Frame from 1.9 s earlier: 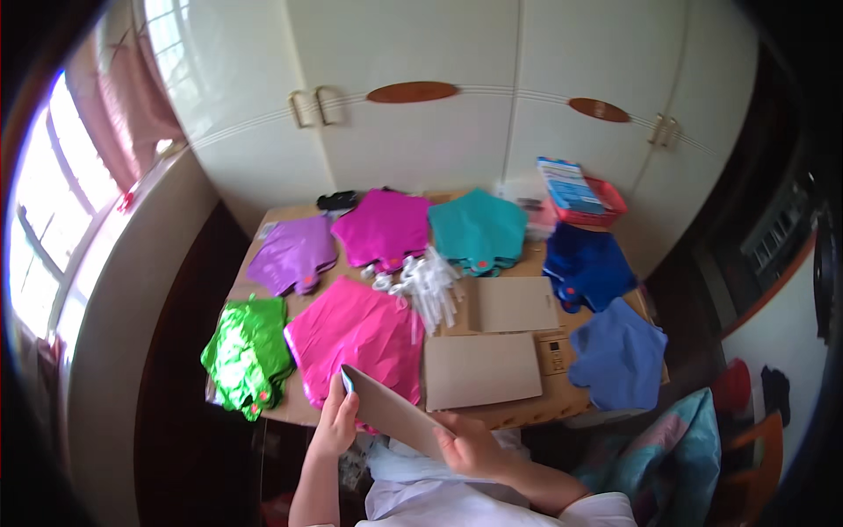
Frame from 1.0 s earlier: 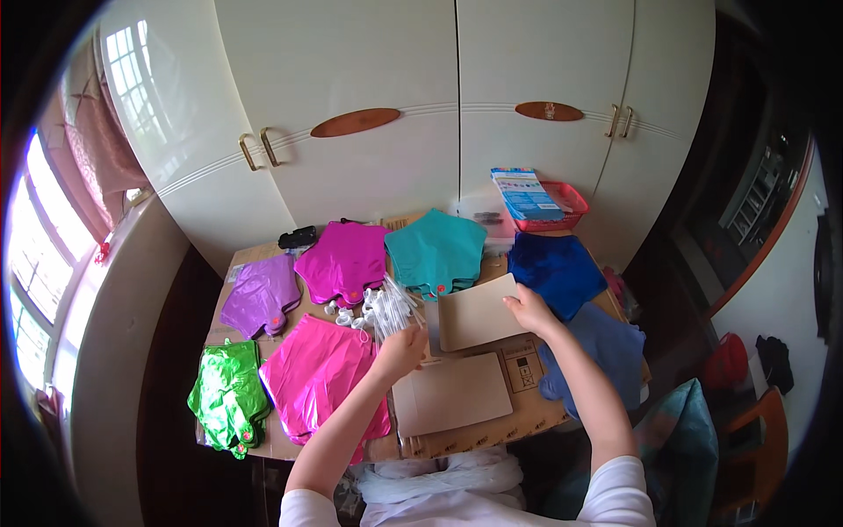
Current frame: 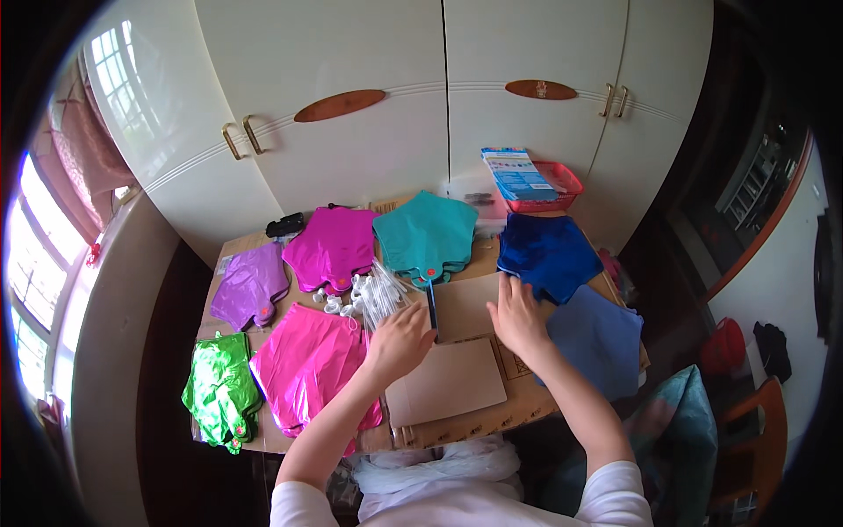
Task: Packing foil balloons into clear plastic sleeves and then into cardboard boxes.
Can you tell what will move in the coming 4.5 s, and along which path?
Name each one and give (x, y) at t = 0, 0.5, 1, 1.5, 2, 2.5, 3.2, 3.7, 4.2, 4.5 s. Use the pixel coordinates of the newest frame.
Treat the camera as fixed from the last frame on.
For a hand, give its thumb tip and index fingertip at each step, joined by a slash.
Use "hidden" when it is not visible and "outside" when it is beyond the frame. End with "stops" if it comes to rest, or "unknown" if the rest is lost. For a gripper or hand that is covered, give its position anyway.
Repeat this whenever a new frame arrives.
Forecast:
bunch of brown cardboard cards with blue printed fronts: (447, 382) (439, 381) (439, 382) (433, 381) (412, 396) (283, 521) (307, 518) (303, 517) (298, 519) (295, 519)
left hand: (433, 332)/(423, 308) (400, 407)/(382, 379) (401, 408)/(381, 379) (394, 405)/(363, 367) (378, 423)/(381, 416) outside outside outside outside outside
right hand: (491, 303)/(505, 274) (490, 373)/(497, 360) (494, 373)/(497, 357) (490, 377)/(485, 363) (468, 380)/(469, 378) (297, 489)/(292, 478) (316, 492)/(320, 488) (312, 490)/(304, 488) (306, 490)/(300, 487) (301, 485)/(302, 486)

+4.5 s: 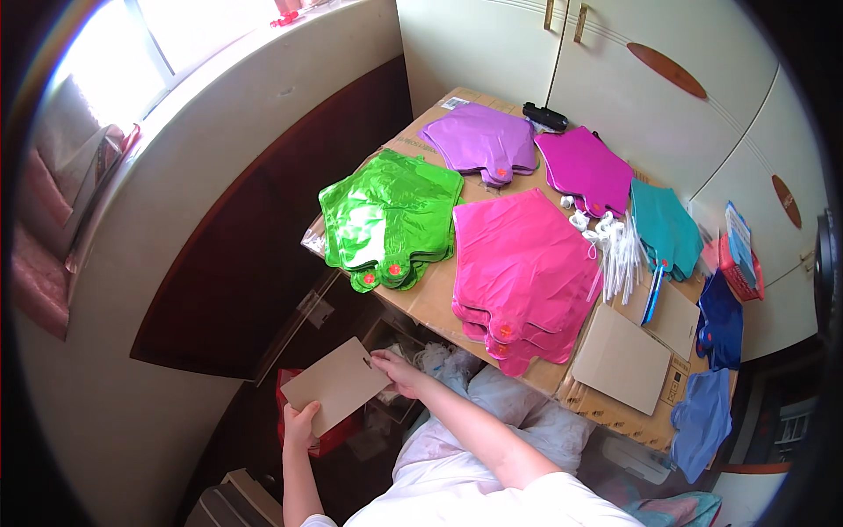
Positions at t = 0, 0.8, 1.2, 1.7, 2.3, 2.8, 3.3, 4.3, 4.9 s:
bunch of brown cardboard cards with blue printed fronts: (336, 386) (619, 379) (635, 357) (636, 376) (626, 391) (623, 398) (625, 442) (617, 471) (688, 365)
left hand: (317, 402)/(316, 392) (572, 368)/(598, 360) (602, 332)/(622, 318) (626, 309)/(626, 301) (617, 322)/(604, 340) (613, 329)/(595, 341) (608, 417)/(592, 412) (578, 446)/(593, 431) (605, 380)/(612, 359)
right hand: (374, 357)/(370, 357) (641, 399)/(644, 383) (659, 398)/(665, 377) (647, 397)/(648, 382) (643, 403)/(641, 389) (647, 410)/(644, 391) (633, 415)/(635, 416) (626, 454)/(635, 437) (713, 361)/(710, 364)

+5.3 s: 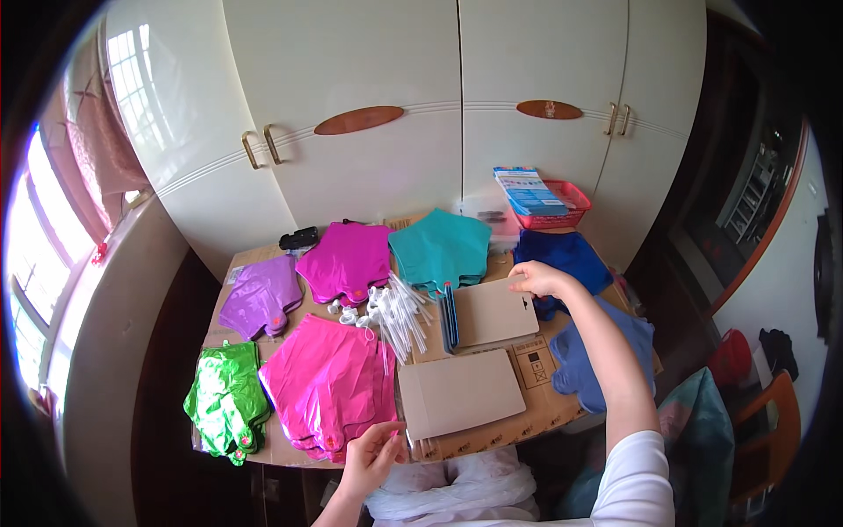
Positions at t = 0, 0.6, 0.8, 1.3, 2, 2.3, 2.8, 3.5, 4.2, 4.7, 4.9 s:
bunch of brown cardboard cards with blue printed fronts: (462, 393) (460, 386) (457, 384) (445, 392) (308, 489) outside (301, 523) (293, 515) outside outside outside
left hand: (397, 436)/(402, 425) (418, 436)/(411, 412) (417, 436)/(410, 412) (402, 418)/(395, 394) (309, 515)/(302, 496) outside outside outside/(292, 519) outside outside outside
right hand: (510, 285)/(510, 284) (512, 385)/(517, 380) (513, 384)/(516, 374) (511, 387)/(513, 373) (373, 471)/(367, 457) (312, 504)/(309, 495) (342, 503)/(340, 498) (355, 493)/(345, 487) (302, 509)/(296, 510) (322, 512)/(315, 511) (312, 502)/(307, 506)

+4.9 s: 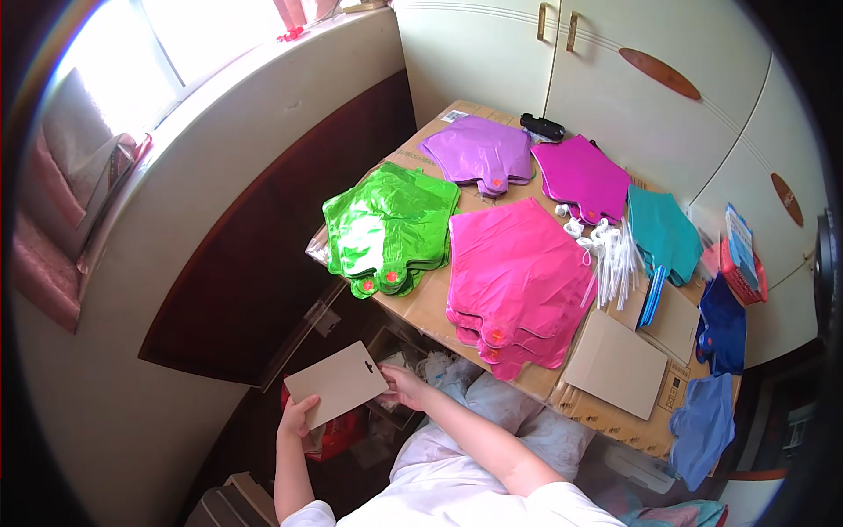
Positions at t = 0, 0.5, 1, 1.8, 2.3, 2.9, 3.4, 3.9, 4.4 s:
bunch of brown cardboard cards with blue printed fronts: (336, 383) (445, 385) (588, 411) (612, 425) (610, 447) (594, 453) (611, 438) (590, 449) (591, 443)
left hand: (317, 397)/(314, 383) (396, 382)/(408, 365) (565, 357)/(562, 346) (577, 375)/(563, 380) (584, 428)/(576, 422) (570, 436)/(566, 429) (575, 419)/(581, 410) (562, 430)/(570, 417) (571, 428)/(569, 415)
right hand: (383, 368)/(372, 367) (477, 418)/(472, 396) (573, 444)/(571, 430) (616, 441)/(621, 417) (614, 419)/(621, 422) (597, 439)/(600, 440) (621, 424)/(623, 425) (609, 436)/(602, 425) (607, 414)/(614, 413)

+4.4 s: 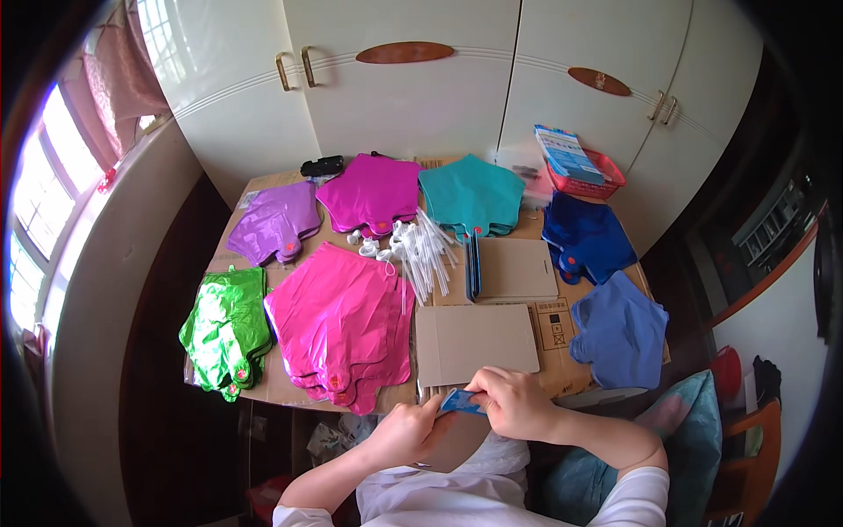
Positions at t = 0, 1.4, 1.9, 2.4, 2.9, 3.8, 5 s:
bunch of brown cardboard cards with blue printed fronts: (458, 435) (518, 271) stops
bunch of brown cardboard cards with blue printed fronts: (477, 343) (477, 343) (476, 343) (475, 342) (466, 364) (375, 406) (297, 475)
left hand: (449, 424)/(440, 414) (417, 385)/(414, 360) (435, 388)/(427, 348) (433, 391)/(426, 349) (423, 382)/(396, 329) (341, 430)/(340, 405) (289, 496)/(282, 482)
right hand: (470, 397)/(477, 393) (529, 234)/(518, 231) (524, 352)/(533, 331) (527, 354)/(536, 329) (527, 361)/(526, 337) (436, 391)/(425, 381) (333, 456)/(324, 437)

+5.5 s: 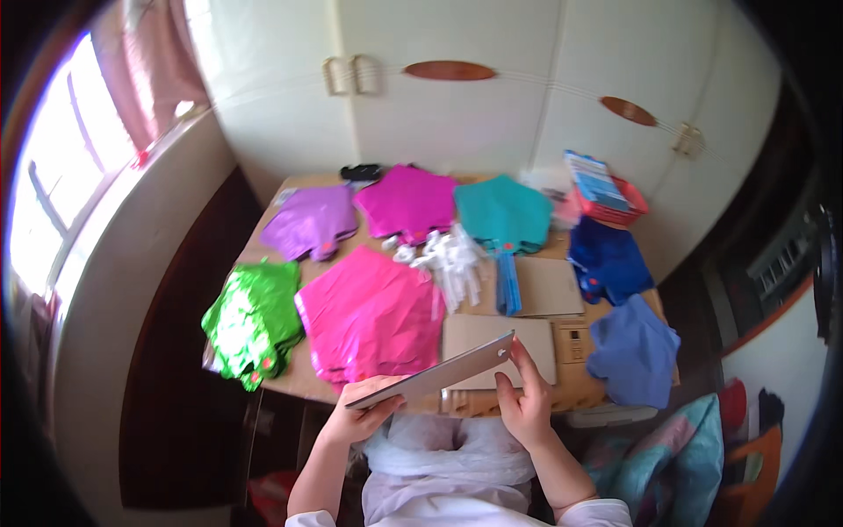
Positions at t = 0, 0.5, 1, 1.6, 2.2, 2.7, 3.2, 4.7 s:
bunch of brown cardboard cards with blue printed fronts: (435, 374) (487, 351) (489, 354) (490, 353) (485, 354) (485, 362) (468, 393) (504, 383)
left hand: (398, 400)/(406, 381) (447, 375)/(454, 360) (449, 376)/(457, 363) (449, 377)/(459, 363) (450, 360)/(441, 333) (439, 373)/(444, 348) (419, 345)/(436, 327) (448, 369)/(441, 381)
right hand: (500, 375)/(512, 338) (536, 368)/(550, 340) (534, 371)/(549, 346) (535, 370)/(554, 348) (530, 363)/(532, 349) (534, 378)/(537, 358) (487, 424)/(486, 415) (530, 405)/(533, 384)

